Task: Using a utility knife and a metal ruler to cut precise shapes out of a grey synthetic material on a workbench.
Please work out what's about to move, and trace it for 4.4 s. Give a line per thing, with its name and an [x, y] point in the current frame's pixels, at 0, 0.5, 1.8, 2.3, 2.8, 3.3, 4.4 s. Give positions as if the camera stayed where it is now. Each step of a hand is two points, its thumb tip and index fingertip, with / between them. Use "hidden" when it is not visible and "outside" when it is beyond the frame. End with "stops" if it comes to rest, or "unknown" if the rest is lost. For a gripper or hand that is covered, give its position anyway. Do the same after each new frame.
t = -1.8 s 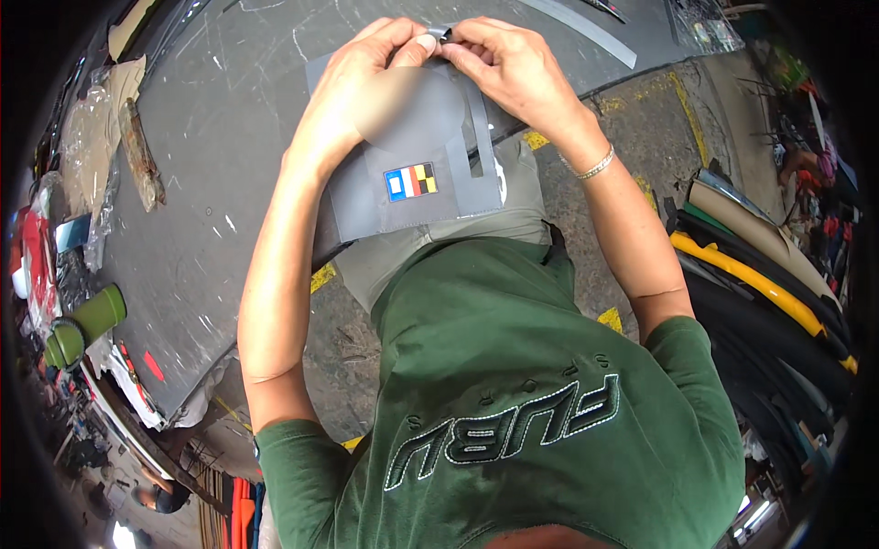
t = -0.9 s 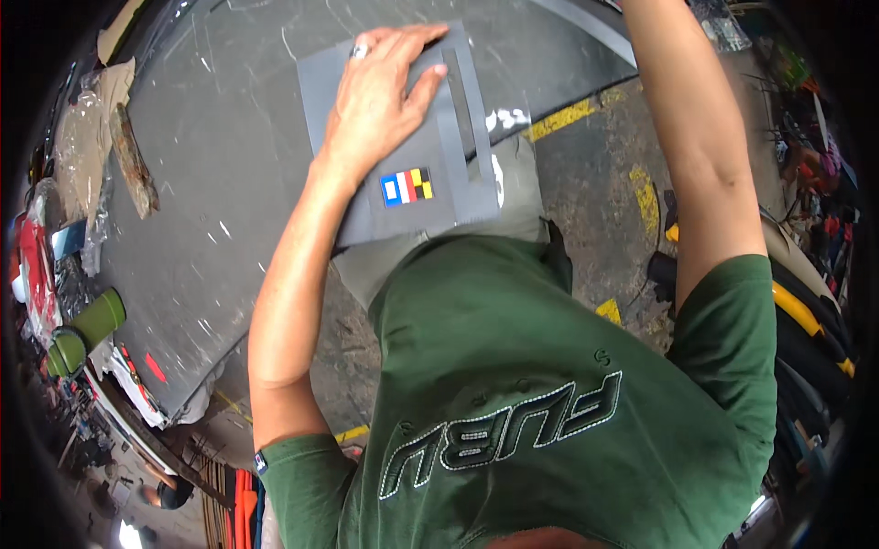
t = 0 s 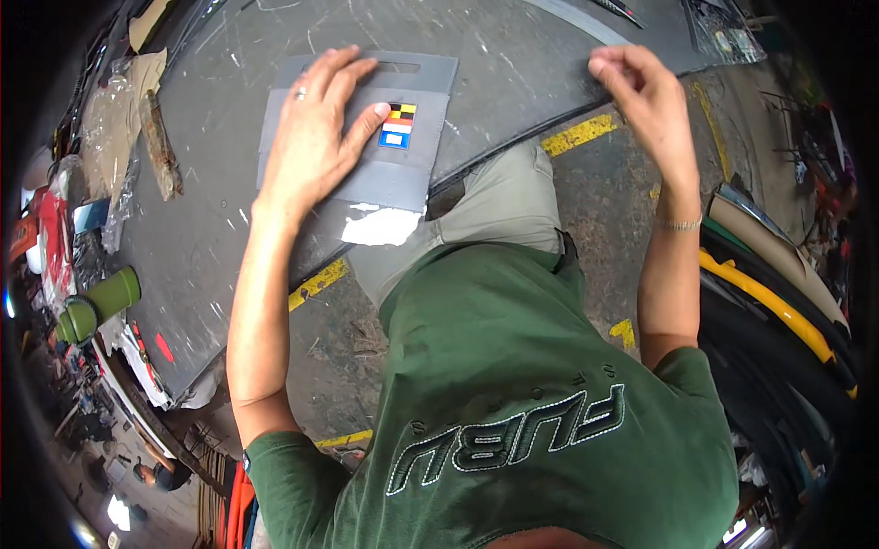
grey slotted panel with flag patch: [360, 130] [363, 134] [363, 134] [363, 134] [363, 134] [363, 134] [406, 156]
utility knife: [617, 10] [617, 10] [514, 114] [495, 114] [495, 109] [523, 108] [611, 82]
left hand: [388, 107]/[375, 64] [436, 80]/[424, 64] [423, 92]/[411, 87] unknown
right hand: [600, 65]/[604, 54] [584, 6]/outside [531, 135]/[512, 87] [514, 139]/[495, 92] [520, 132]/[501, 85] [536, 130]/[530, 89] [601, 95]/[603, 73]

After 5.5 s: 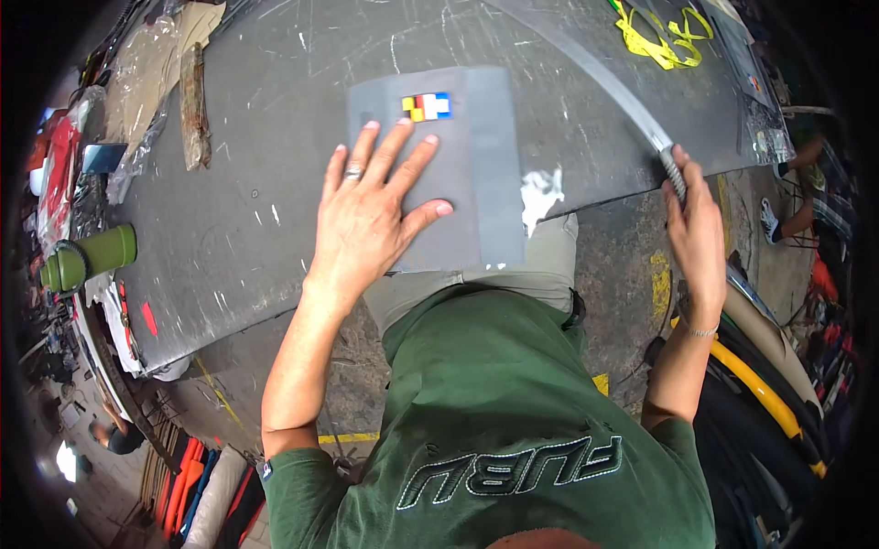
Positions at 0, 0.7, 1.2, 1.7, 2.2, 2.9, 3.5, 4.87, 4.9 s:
grey slotted panel with flag patch: [433, 172] [411, 151] [422, 156] stops
utility knife: [673, 170] [645, 235] [563, 292] [565, 272] [563, 241] [563, 225] [562, 217] stops
long metal ruler: [581, 59] [535, 76] [473, 145] [475, 162] stops
left hand: [448, 210]/[435, 140] [442, 152]/[416, 88] [459, 144]/[412, 71] [466, 132]/[424, 64] [466, 140]/[426, 68] [466, 134]/[426, 68] [469, 137]/[422, 65] stops
right hand: [677, 185]/[685, 152] [628, 246]/[645, 200] [553, 309]/[562, 267] [555, 278]/[553, 254] [539, 253]/[533, 242] [536, 231]/[529, 235] [533, 228]/[526, 233] stops

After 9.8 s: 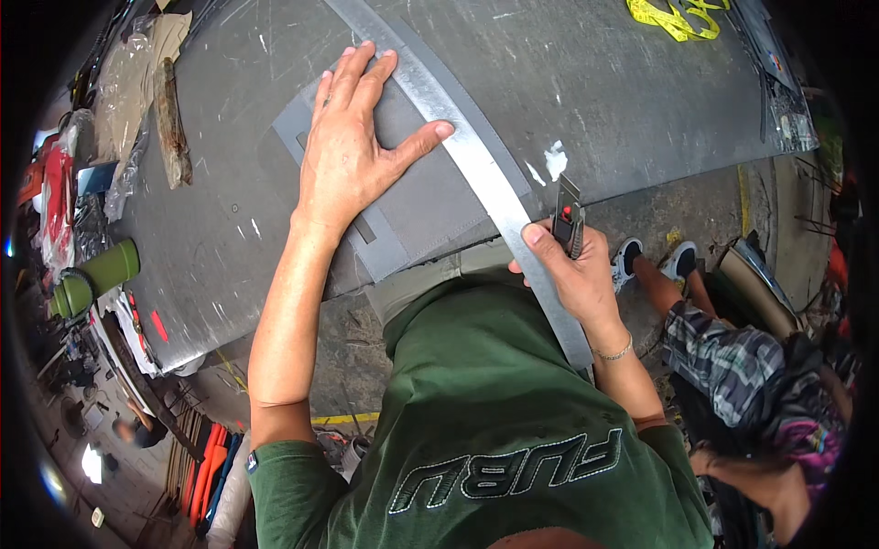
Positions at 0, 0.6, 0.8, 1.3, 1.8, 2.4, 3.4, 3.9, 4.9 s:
utility knife: [569, 220] [569, 219] [567, 218] [562, 206] [555, 193] [552, 193] [557, 190] [560, 196] [555, 197]
long metal ruler: [467, 147] [466, 148] [466, 148] [473, 156] [479, 170] [474, 169] [481, 170] [481, 167] [480, 179]
right hand: [532, 226]/[525, 242] [533, 225]/[523, 242] [533, 225]/[523, 240] [527, 220]/[518, 232] [525, 213]/[509, 213] [523, 213]/[508, 219] [525, 212]/[510, 216] [527, 215]/[512, 221] [525, 216]/[510, 224]

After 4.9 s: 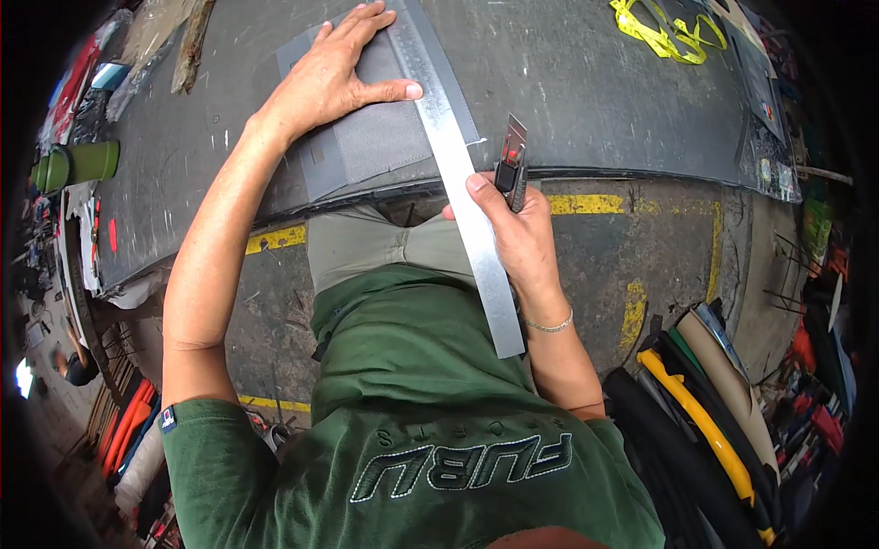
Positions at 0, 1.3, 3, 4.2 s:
utility knife: [511, 166] [525, 189] [539, 193] [446, 41]
long metal ruler: [442, 130] [445, 122] [444, 132] [465, 133]
left hand: [402, 111]/[401, 15] [432, 102]/[400, 18] [437, 122]/[401, 23] [447, 113]/[413, 25]
right hand: [477, 175]/[462, 187] [494, 191]/[489, 193] [481, 203]/[488, 197] [470, 69]/[456, 20]

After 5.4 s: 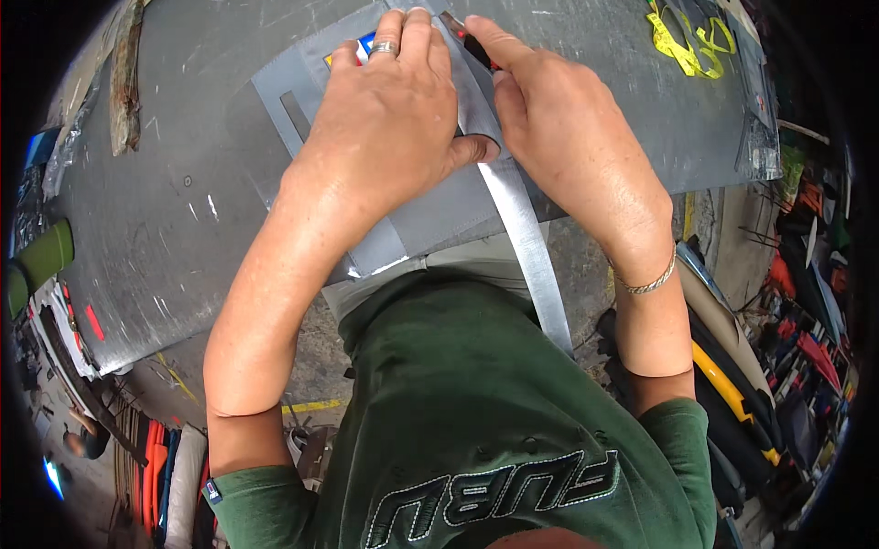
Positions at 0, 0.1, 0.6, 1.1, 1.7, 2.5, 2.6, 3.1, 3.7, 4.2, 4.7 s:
utility knife: [483, 58] [488, 62] [533, 150] [553, 197] [661, 201] [516, 108] [511, 106] [512, 107] [506, 117] [494, 93] [696, 85]
left hand: [482, 149]/[435, 39] [486, 147]/[440, 36] [490, 144]/[429, 31] [484, 138]/[430, 27] [473, 134]/[420, 19] [483, 142]/[424, 26] [479, 142]/[422, 25] [488, 137]/[434, 11] [483, 149]/[432, 38] [482, 145]/[435, 32] [479, 136]/[422, 24]
right hand: [512, 80]/[481, 29] [515, 86]/[486, 35] [559, 182]/[535, 115] [580, 236]/[559, 170] [663, 223]/[677, 178] outside/[476, 29] outside/[476, 32] outside/[482, 31] outside outside [721, 94]/[718, 69]

